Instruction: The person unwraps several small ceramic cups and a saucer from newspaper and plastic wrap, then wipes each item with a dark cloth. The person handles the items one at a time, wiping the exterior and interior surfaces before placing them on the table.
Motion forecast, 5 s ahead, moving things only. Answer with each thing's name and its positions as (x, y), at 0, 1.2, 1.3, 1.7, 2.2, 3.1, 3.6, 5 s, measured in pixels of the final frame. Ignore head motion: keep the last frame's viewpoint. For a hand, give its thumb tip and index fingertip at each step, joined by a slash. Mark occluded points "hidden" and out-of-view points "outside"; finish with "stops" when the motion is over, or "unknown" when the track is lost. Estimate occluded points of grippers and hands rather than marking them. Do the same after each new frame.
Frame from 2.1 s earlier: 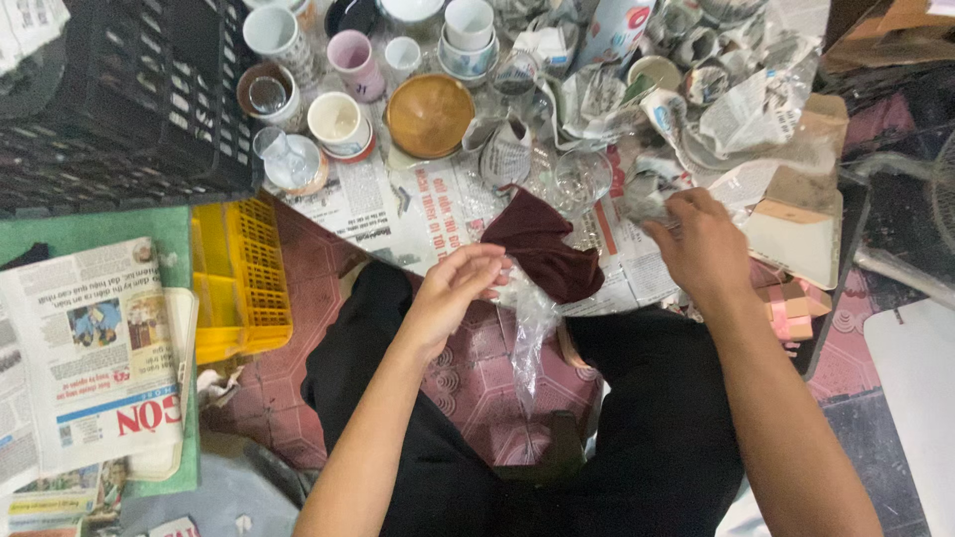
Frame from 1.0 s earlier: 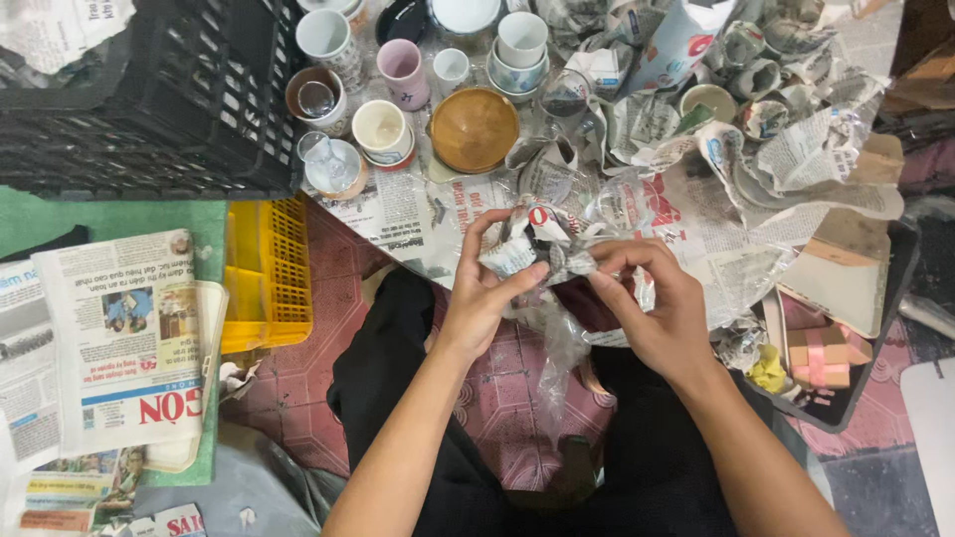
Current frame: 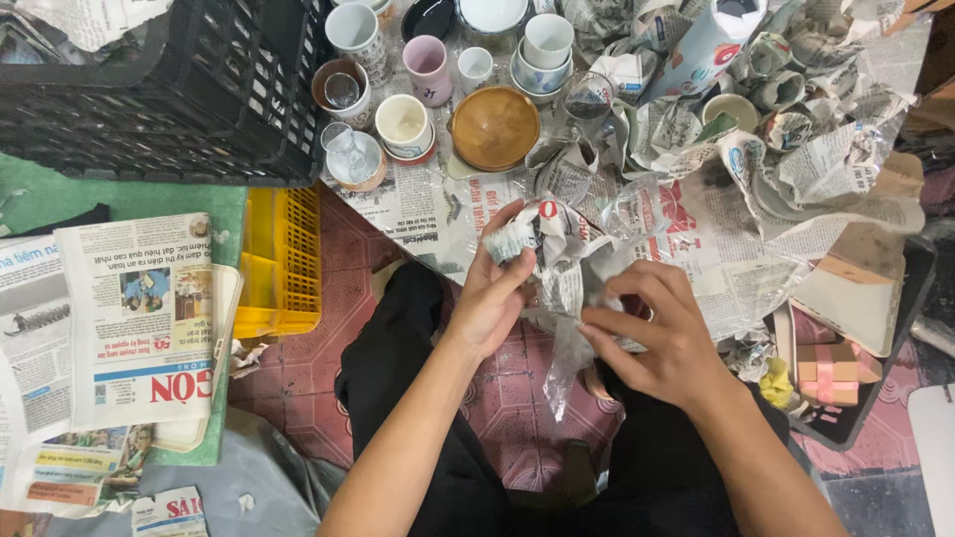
blue-and-white ceramic cup: hidden hidden hidden hidden (567, 296) (575, 282) hidden (594, 270)
crumpled newspaper wrapper: (555, 254) (569, 293) (569, 293) (548, 305) (550, 303) (549, 309) (569, 268) (466, 210)
left hand: (530, 254)/(519, 204) (512, 242)/(538, 234) (509, 239)/(552, 237) (523, 248)/(542, 243) (533, 258)/(518, 254) (559, 310)/(529, 244) (546, 313)/(545, 231) (405, 218)/(415, 169)
right hand: (589, 333)/(588, 316) (660, 246)/(645, 243) (655, 246)/(639, 243) (617, 292)/(618, 252) (635, 253)/(633, 246) (587, 288)/(585, 270) (603, 264)/(606, 259) (622, 248)/(601, 257)

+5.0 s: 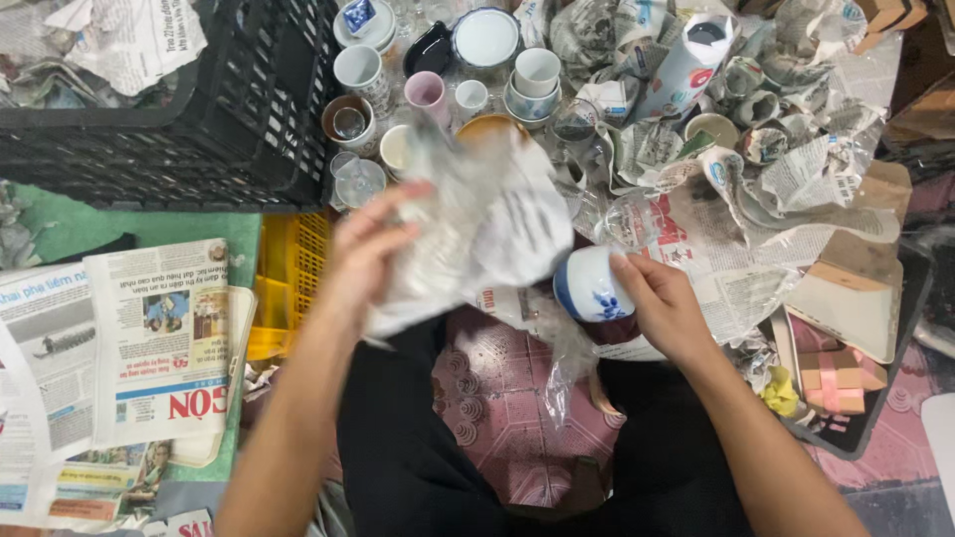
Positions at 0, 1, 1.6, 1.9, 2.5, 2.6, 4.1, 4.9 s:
blue-and-white ceramic cup: (592, 283) (573, 283) (553, 284) (522, 253) (510, 247) (510, 248) (528, 276) (530, 273)
dark maroon cloth: (609, 325) (609, 325) (609, 325) (579, 278) (580, 280) (579, 279) (540, 266) (547, 293)
crumpled newspaper wrapper: (470, 224) (142, 60) (132, 62) stops
left hand: (416, 233)/(426, 190) (158, 70)/(116, 31) (562, 325)/(546, 244) (537, 286)/(509, 225) (497, 256)/(504, 223) (497, 256)/(505, 224) (507, 255)/(534, 247) (527, 277)/(533, 241)
right hand: (617, 262)/(599, 272) (594, 270)/(599, 264) (586, 268)/(572, 268) (595, 306)/(617, 279) (612, 316)/(630, 302) (607, 319)/(620, 311) (524, 323)/(522, 304) (537, 320)/(535, 308)

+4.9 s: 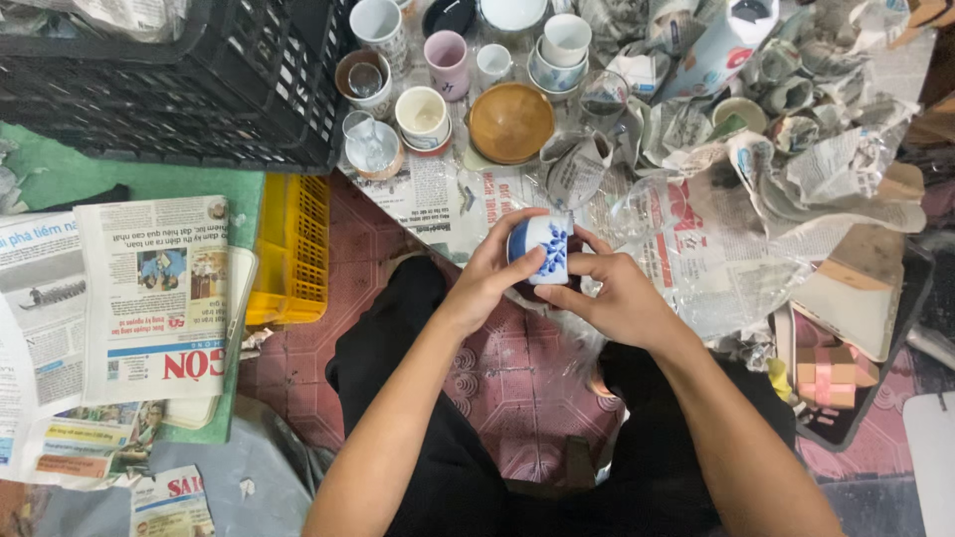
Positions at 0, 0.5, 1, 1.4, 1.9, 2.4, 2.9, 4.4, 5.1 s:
blue-and-white ceramic cup: (540, 249) (546, 249) (561, 263) (545, 264) (532, 257) (538, 263) (555, 237) (554, 222) (560, 225)
dark maroon cloth: (569, 268) (551, 302) (554, 305) (546, 305) (561, 257) (568, 260) (556, 285) (548, 270) (544, 267)
left hand: (539, 253)/(543, 217) (553, 274)/(547, 213) (545, 263)/(555, 225) (535, 244)/(554, 235) (526, 249)/(535, 223) (539, 254)/(551, 228) (557, 251)/(559, 198) (555, 219)/(561, 188) (537, 215)/(544, 196)
right hand: (546, 298)/(544, 286) (557, 290)/(544, 276) (573, 292)/(560, 271) (549, 304)/(546, 294) (541, 307)/(530, 289) (542, 309)/(537, 294) (570, 275)/(555, 262) (556, 260)/(550, 247) (566, 254)/(561, 240)

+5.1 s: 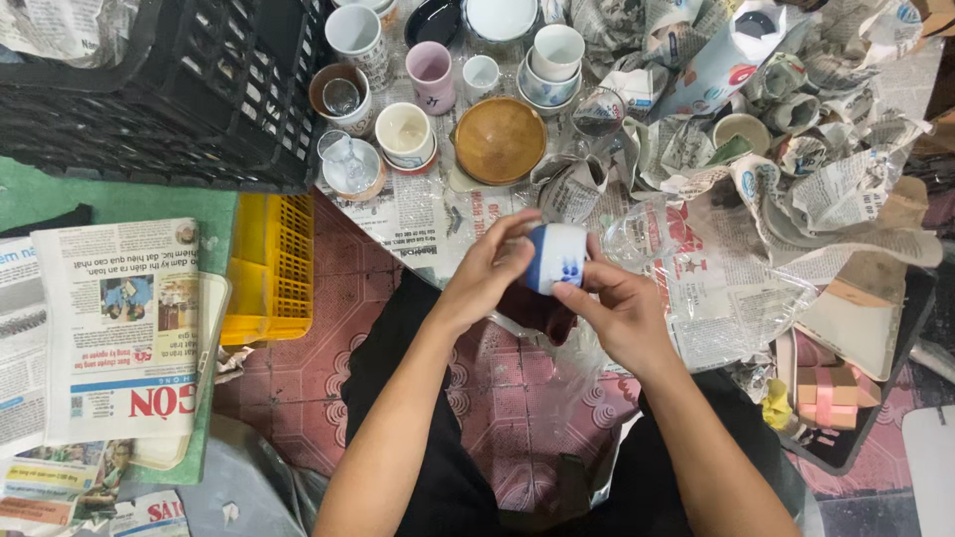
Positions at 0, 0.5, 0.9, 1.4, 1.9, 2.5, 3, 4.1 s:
blue-and-white ceramic cup: (555, 258) (546, 258) (542, 255) (539, 262) (546, 255) (542, 263) (551, 271) (551, 290)
dark maroon cloth: (537, 309) (549, 294) (539, 306) (540, 301) (550, 306) (539, 316) (553, 302) (562, 330)
left hand: (530, 249)/(538, 223) (526, 257)/(544, 220) (530, 272)/(539, 214) (533, 254)/(531, 234) (551, 268)/(542, 232) (542, 252)/(546, 235) (526, 240)/(548, 237) (535, 282)/(569, 218)
right hand: (561, 291)/(555, 275) (540, 304)/(543, 289) (565, 318)/(539, 279) (537, 320)/(523, 291) (578, 289)/(557, 239) (575, 307)/(556, 291) (569, 324)/(532, 294) (591, 274)/(565, 242)

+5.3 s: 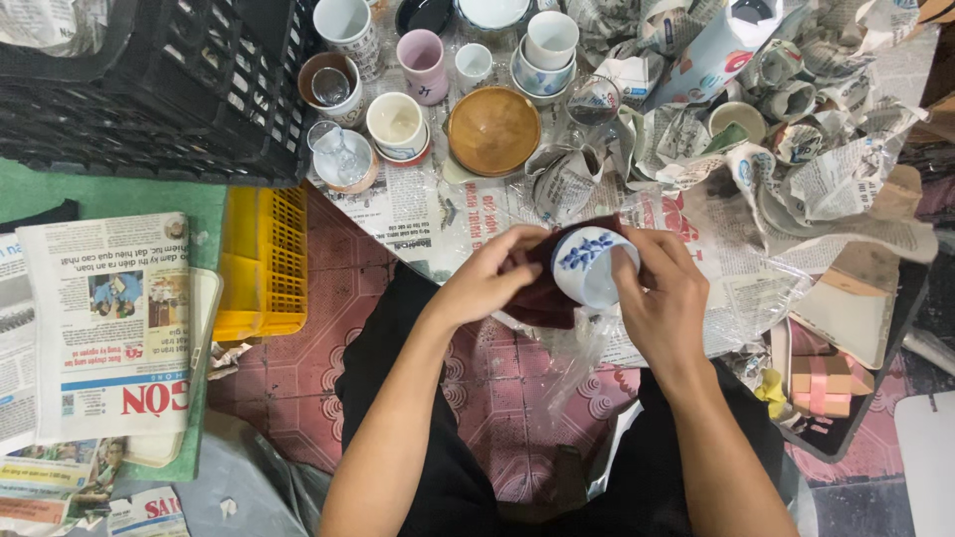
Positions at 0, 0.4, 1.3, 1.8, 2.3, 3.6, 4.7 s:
blue-and-white ceramic cup: (594, 267) (583, 293) (569, 288) (547, 286) (549, 285) (571, 249) (550, 274)
dark maroon cloth: (543, 288) (532, 276) (527, 296) (523, 294) (528, 290) (536, 267) (529, 305)
left hand: (537, 273)/(547, 236) (536, 259)/(528, 252) (541, 276)/(554, 263) (525, 254)/(546, 235) (527, 245)/(547, 239) (542, 259)/(544, 247) (529, 271)/(536, 275)
right hand: (619, 251)/(624, 227) (606, 272)/(607, 245) (597, 272)/(588, 237) (567, 266)/(555, 229) (569, 269)/(578, 218) (571, 261)/(594, 224) (537, 324)/(565, 260)

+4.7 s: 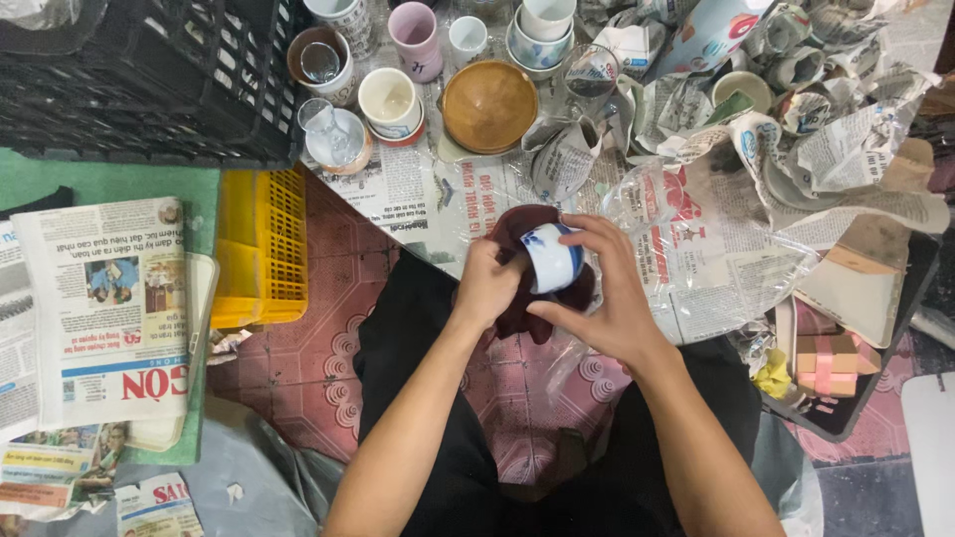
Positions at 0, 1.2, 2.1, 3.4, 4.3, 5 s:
blue-and-white ceramic cup: (552, 258) (450, 175) (422, 177) stops
dark maroon cloth: (530, 291) (558, 337) (573, 277) (540, 239) (538, 241) (542, 255)
newspaper-wrapped cup: (564, 157) (564, 157) (564, 157) (564, 157) (577, 139) (592, 196)
left hand: (531, 256)/(537, 260) (576, 305)/(585, 307) (546, 271)/(554, 260) (521, 275)/(536, 226) (521, 262)/(526, 247) (535, 219)/(516, 177)
right hand: (537, 308)/(567, 243) (484, 175)/(475, 162) (441, 167)/(458, 174) (569, 273)/(576, 229) (555, 168)/(587, 124) (596, 222)/(634, 191)

